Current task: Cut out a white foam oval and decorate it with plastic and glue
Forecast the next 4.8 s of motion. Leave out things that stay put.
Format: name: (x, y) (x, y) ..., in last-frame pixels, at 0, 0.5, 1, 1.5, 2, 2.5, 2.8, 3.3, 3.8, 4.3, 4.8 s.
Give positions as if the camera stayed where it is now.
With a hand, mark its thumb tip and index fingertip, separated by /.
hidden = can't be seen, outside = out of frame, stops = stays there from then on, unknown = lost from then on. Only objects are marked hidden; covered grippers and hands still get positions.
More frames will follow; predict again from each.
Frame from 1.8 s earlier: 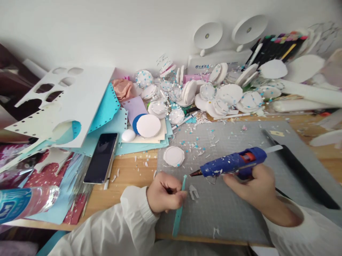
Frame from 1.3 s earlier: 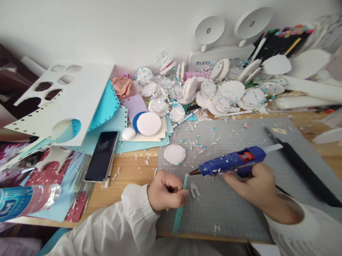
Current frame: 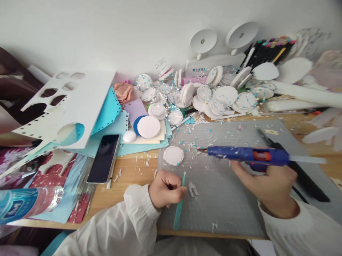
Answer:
blue hot glue gun: (254, 156) (291, 157) (325, 158) stops
teal tweezers: (180, 201) (190, 227) (213, 228) (225, 208) (240, 166) (238, 169) (235, 172) (232, 175) (229, 178) (230, 174) (225, 172)
white foam oval with plastic trim: (173, 155) (173, 155) (173, 155) (173, 155) (174, 156) (181, 164) (182, 166) (182, 166) (182, 166) (181, 166) (183, 168)
tiny pale plastic decoration: (185, 173) (190, 186) (193, 176) (197, 166) (201, 156) (198, 166) (196, 168) (194, 169) (194, 169) (194, 169) hidden
left hand: (194, 192)/(173, 200) (201, 206)/(186, 224) (204, 191)/(194, 229) (191, 169)/(192, 181) (177, 170)/(177, 143) (184, 182)/(180, 148) (187, 186)/(181, 148) (188, 188)/(180, 150) (191, 187)/(183, 153) (190, 188)/(179, 153) (191, 193)/(180, 156)

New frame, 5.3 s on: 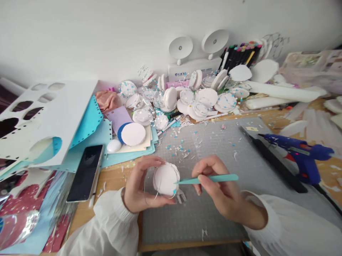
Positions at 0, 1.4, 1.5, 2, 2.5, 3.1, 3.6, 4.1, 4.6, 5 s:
teal tweezers: (208, 179) (219, 136) (218, 137) (213, 141) (216, 141) (206, 147) (198, 147) (212, 143) (222, 163) (224, 167)
white foam oval with plastic trim: (166, 179) (161, 168) (161, 168) (161, 172) (160, 170) stops
left hand: (174, 205)/(160, 165) (161, 190)/(156, 156) (162, 189)/(157, 159) (164, 190)/(160, 153) (164, 186)/(157, 155) (148, 184)/(137, 192) outside/(176, 236) (199, 226)/(172, 229) (184, 188)/(183, 178) (182, 186)/(187, 181)
right hand: (201, 175)/(199, 177) (210, 136)/(216, 135) (209, 137)/(215, 138) (204, 142)/(208, 142) (208, 141)/(211, 141) (201, 147)/(201, 147) (193, 146)/(194, 148) (207, 144)/(212, 145) (213, 166)/(223, 165) (217, 170)/(227, 168)

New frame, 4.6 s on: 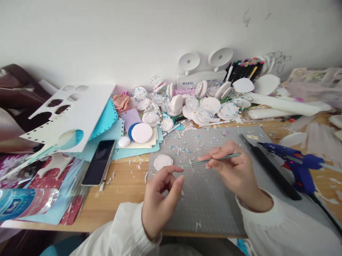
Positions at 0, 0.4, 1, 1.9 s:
left hand: (182, 177)/(182, 171) (180, 175)/(186, 174) (182, 186)/(186, 180) (142, 220)/(144, 225)
right hand: (208, 161)/(216, 161) (210, 164)/(218, 162) (216, 154)/(221, 152) (210, 153)/(215, 153)

